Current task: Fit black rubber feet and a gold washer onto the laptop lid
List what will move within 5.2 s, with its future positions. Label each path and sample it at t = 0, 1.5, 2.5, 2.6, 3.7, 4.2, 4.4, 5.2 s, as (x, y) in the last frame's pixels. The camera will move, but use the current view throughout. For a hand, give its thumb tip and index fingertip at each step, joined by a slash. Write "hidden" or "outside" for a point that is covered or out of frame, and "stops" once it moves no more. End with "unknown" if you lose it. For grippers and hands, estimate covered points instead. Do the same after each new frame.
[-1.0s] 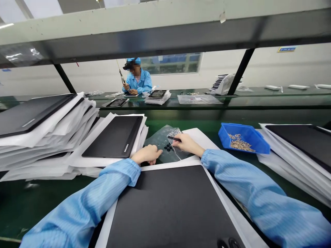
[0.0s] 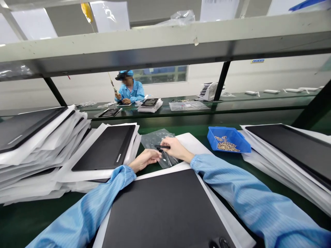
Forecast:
black tweezers: (163, 147) (185, 152) (236, 222) (236, 222) (280, 243) (271, 239) stops
black laptop lid with white foam sheet: (164, 212) (164, 212) (160, 208) (161, 207) (159, 199) stops
small round black rubber foot: hidden (162, 153) hidden hidden (229, 236) (224, 231) stops
left hand: (160, 149)/(161, 151) (162, 154)/(155, 158) (203, 234)/(211, 231) (203, 233)/(212, 232) (192, 232)/outside (192, 239)/(225, 247) (193, 241)/(225, 245) (194, 239)/(221, 246)
right hand: (163, 148)/(162, 148) (182, 164)/(185, 167) (229, 244)/outside (229, 244)/outside (239, 225)/(247, 243) (232, 227)/(241, 239) (231, 226)/(241, 240) (232, 229)/(240, 241)

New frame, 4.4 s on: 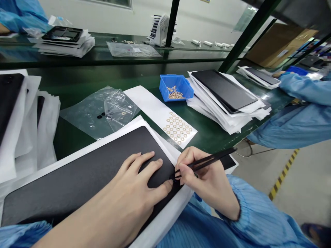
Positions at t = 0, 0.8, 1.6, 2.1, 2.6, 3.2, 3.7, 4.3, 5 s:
black tweezers: (205, 162) (205, 163) (205, 163) (205, 163) (203, 163) (203, 160) (205, 163) (205, 160) (93, 88)
black laptop lid with white foam sheet: (96, 183) (96, 182) (96, 183) (98, 184) (98, 185) (98, 186) (98, 185) (99, 187) (116, 175)
left hand: (147, 195)/(173, 181) (147, 193)/(170, 183) (151, 195)/(170, 183) (145, 192)/(172, 187) (148, 192)/(172, 186) (145, 193)/(172, 185) (148, 193)/(172, 183) (150, 192)/(162, 192) (160, 199)/(154, 179)
right hand: (178, 166)/(185, 173) (179, 168)/(185, 174) (181, 168)/(185, 175) (182, 169)/(186, 176) (180, 169)/(184, 176) (179, 171)/(182, 172) (177, 173)/(182, 174) (182, 175)/(181, 174) (85, 97)/(89, 99)

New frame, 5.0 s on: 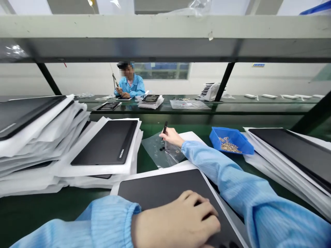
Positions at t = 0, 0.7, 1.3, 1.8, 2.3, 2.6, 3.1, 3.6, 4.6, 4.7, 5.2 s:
black tweezers: (164, 130) (199, 157) (212, 151) (212, 150) (248, 146) (235, 159) (241, 162) (249, 164) (281, 247) stops
black laptop lid with white foam sheet: (173, 203) (175, 216) (176, 208) (135, 167) (109, 140) stops
left hand: outside/(209, 230) (163, 169)/(164, 171) (161, 170)/(162, 177) unknown
right hand: (159, 134)/(160, 136) (193, 159)/(202, 167) (202, 153)/(204, 159) (199, 155)/(205, 159) (230, 141)/(228, 158) (221, 153)/(227, 162) (227, 157)/(232, 163) (233, 155)/(239, 168) (264, 232)/outside stops

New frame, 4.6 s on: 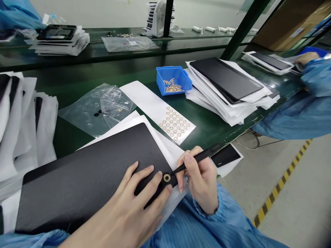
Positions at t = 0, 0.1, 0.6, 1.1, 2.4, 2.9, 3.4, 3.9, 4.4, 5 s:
black tweezers: (197, 158) (197, 159) (196, 159) (199, 158) (211, 177) (198, 74) (174, 47) (91, 104) (98, 90) (88, 96)
clear plastic bag of small parts: (99, 110) (99, 110) (99, 110) (99, 110) (99, 110) (99, 110) (99, 110) (96, 113) (100, 110) (92, 111)
gold washer: (167, 178) (167, 178) (166, 178) (167, 178) (168, 178) (175, 98) hidden hidden hidden hidden
left hand: (159, 210)/(169, 190) (157, 210)/(169, 190) (157, 207)/(170, 191) (155, 206)/(169, 189) (156, 197)/(162, 178) (117, 140)/(116, 142) (93, 125)/(82, 138) (93, 125)/(89, 133) (87, 114)/(91, 124) (89, 110)/(94, 112)
right hand: (187, 154)/(186, 166) (187, 154)/(186, 167) (186, 154)/(186, 168) (185, 155)/(186, 168) (188, 170)/(185, 177) (182, 74)/(185, 85) (170, 56)/(167, 60) (92, 115)/(98, 108) (97, 104)/(102, 105) (94, 110)/(96, 107)

